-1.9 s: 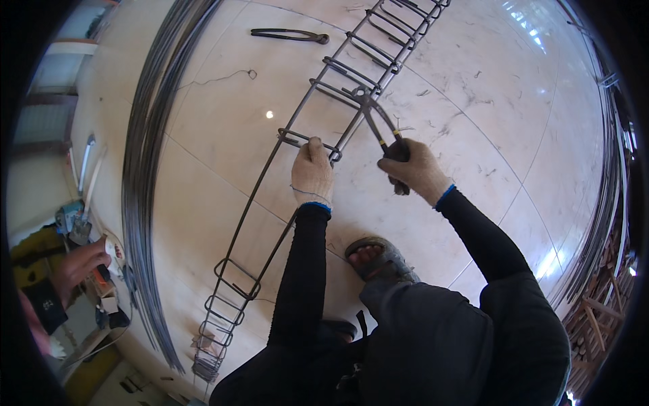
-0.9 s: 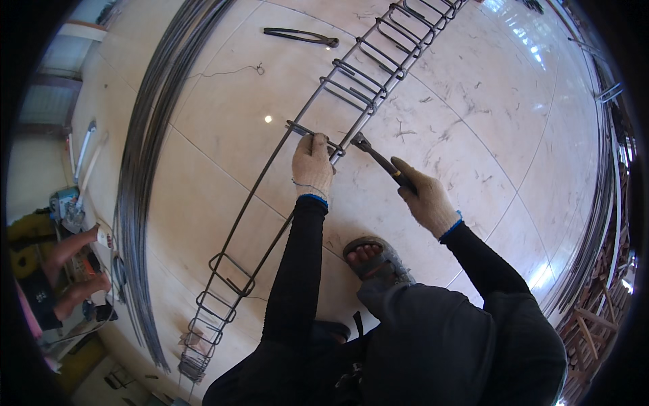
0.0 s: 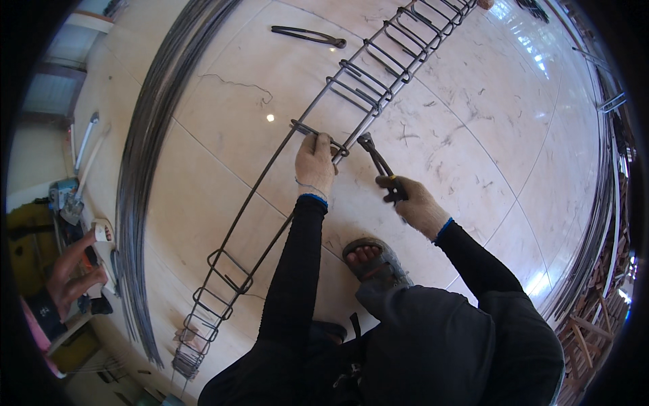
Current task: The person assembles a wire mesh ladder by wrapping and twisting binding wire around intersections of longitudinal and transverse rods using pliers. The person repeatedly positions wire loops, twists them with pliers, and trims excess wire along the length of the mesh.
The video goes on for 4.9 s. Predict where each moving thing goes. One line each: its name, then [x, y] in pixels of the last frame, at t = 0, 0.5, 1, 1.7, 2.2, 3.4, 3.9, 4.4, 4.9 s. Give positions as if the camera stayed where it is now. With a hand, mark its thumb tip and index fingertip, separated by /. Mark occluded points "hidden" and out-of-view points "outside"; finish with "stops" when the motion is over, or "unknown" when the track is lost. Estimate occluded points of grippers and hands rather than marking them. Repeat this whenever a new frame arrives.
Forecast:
black pliers with yellow-banded handles: [381, 165] [382, 159] [383, 161] [378, 156] [390, 141] [388, 140] [367, 170] [393, 140] [370, 172]
left hand: [324, 134]/[330, 141] [324, 134]/[329, 140] [323, 133]/[328, 141] [323, 133]/[329, 140] [313, 174]/[313, 192] stops
right hand: [403, 210]/[380, 183] [417, 188]/[389, 172] [417, 189]/[391, 169] [399, 178]/[384, 176] [405, 167]/[400, 167] [411, 163]/[410, 162] [385, 200]/[383, 196] [412, 172]/[398, 169] [394, 203]/[383, 201]

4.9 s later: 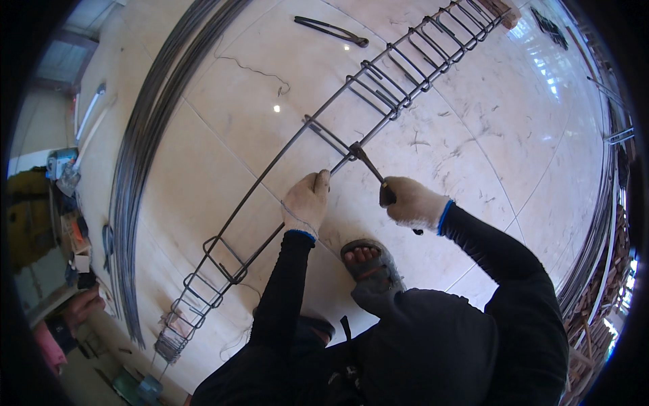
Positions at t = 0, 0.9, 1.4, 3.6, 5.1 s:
black pliers with yellow-banded handles: [377, 175] [397, 149] [391, 159] [402, 157] [386, 164]
left hand: [324, 170]/[320, 190] [322, 170]/[319, 191] [321, 171]/[318, 191] [357, 152]/[352, 153] [335, 146]/[340, 165]
right hand: [398, 207]/[387, 205] [412, 181]/[404, 175] [414, 182]/[408, 179] [415, 183]/[401, 171] [398, 199]/[388, 191]

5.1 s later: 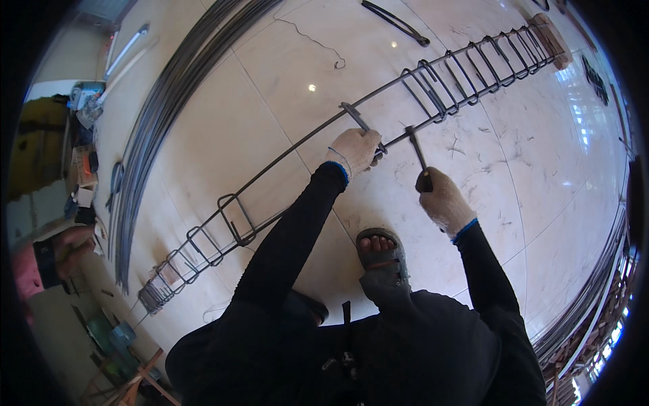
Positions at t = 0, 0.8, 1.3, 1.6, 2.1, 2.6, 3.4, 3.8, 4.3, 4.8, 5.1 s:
black pliers with yellow-banded handles: [421, 161] [400, 183] [421, 166] [419, 168] [397, 180] [410, 174] [376, 197] [371, 194] [365, 200] [381, 189] [386, 188]
rectangular steel stirrup loop: [363, 127] [363, 130] [360, 132] [357, 132] [361, 131] [352, 133] [340, 145] [330, 150] stops
left hand: [377, 131]/[377, 151] [354, 156]/[349, 166] [350, 148]/[350, 167] [347, 148]/[349, 165] [349, 149]/[349, 168] [353, 148]/[356, 164] [341, 142]/[341, 147] [331, 146]/[332, 153] [317, 176]/[318, 193] [309, 171]/[311, 181] [309, 170]/[313, 180]
right hand: [425, 197]/[417, 188] [413, 212]/[407, 202] [423, 200]/[417, 193] [423, 200]/[418, 193] [408, 216]/[400, 208] [411, 210]/[399, 197] [387, 228]/[379, 216] [383, 226]/[378, 215] [377, 230]/[373, 220] [376, 228]/[375, 217] [384, 222]/[381, 209]

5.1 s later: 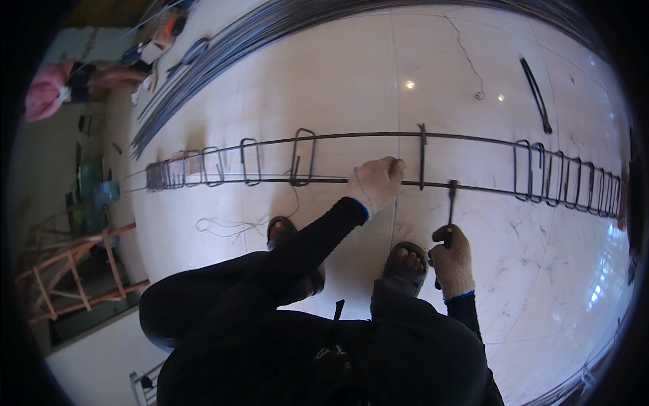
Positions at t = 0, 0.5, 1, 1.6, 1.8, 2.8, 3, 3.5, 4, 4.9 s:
black pliers with yellow-banded handles: [449, 221] [431, 217] [430, 216] [448, 219] [455, 220] [458, 221] [457, 225] [425, 239] [435, 206] [448, 197]
rectangular steel stirrup loop: [422, 156] [423, 157] [421, 156] [422, 157] [427, 155] [420, 155] [415, 155] [417, 155] [417, 155] [409, 155]
left hand: [402, 161]/[395, 170] [402, 160]/[395, 169] [401, 159]/[395, 169] [408, 162]/[401, 172] [410, 162]/[402, 172] [404, 163]/[392, 171] [400, 163]/[390, 170] [419, 168]/[396, 176] stops
right hand: [429, 248]/[433, 236] [424, 250]/[426, 238] [413, 250]/[416, 236] [428, 243]/[432, 230] [441, 246]/[443, 227] [445, 251]/[446, 236] [447, 259]/[446, 240] [413, 264]/[413, 245] [433, 219]/[429, 214] [424, 212]/[423, 210]

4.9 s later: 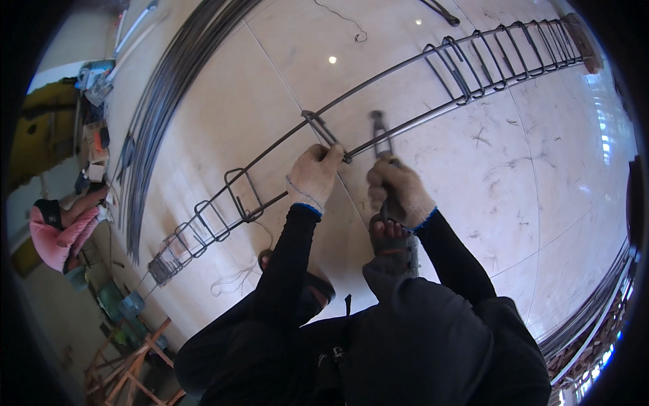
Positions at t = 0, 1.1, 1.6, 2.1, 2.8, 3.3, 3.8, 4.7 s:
black pliers with yellow-banded handles: [383, 152] [364, 164] [409, 169] [403, 183] [375, 193] [387, 182] [389, 181] [392, 186]
left hand: [338, 144]/[330, 160] [328, 142]/[328, 155] [348, 169]/[347, 153] [353, 165]/[344, 152] [353, 165]/[345, 152] [341, 149]/[341, 152] [338, 142]/[337, 153] [341, 144]/[337, 153]
right hand: [368, 182]/[367, 180] [361, 188]/[362, 187] [409, 209]/[397, 182] [414, 218]/[399, 191] [381, 214]/[375, 204] [392, 216]/[384, 195] [401, 213]/[391, 195] [399, 217]/[402, 213]

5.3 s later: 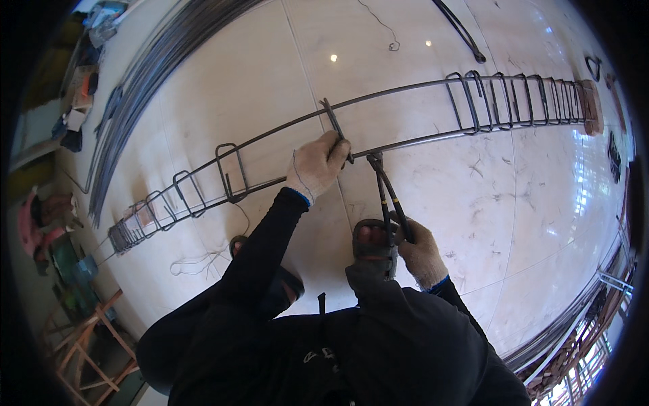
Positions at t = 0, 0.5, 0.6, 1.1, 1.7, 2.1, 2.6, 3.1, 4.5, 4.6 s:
black pliers with yellow-banded handles: [389, 198] [400, 200] [399, 201] [386, 193] [377, 197] [380, 187] [411, 180] [401, 182] [389, 192] [392, 191]
left hand: [346, 142]/[338, 149] [345, 143]/[333, 145] [353, 163]/[340, 161] [392, 181]/[387, 185] [268, 213]/[269, 180] [271, 187]/[270, 183] [275, 183]/[274, 179] [272, 185]/[273, 180] stops
right hand: [398, 239]/[392, 225] [407, 241]/[405, 234] [406, 239]/[405, 235] [388, 229]/[390, 216] [381, 230]/[377, 208] [382, 227]/[382, 205] [403, 224]/[395, 202] [391, 225]/[390, 205] [394, 229]/[391, 215] [398, 229]/[393, 215]

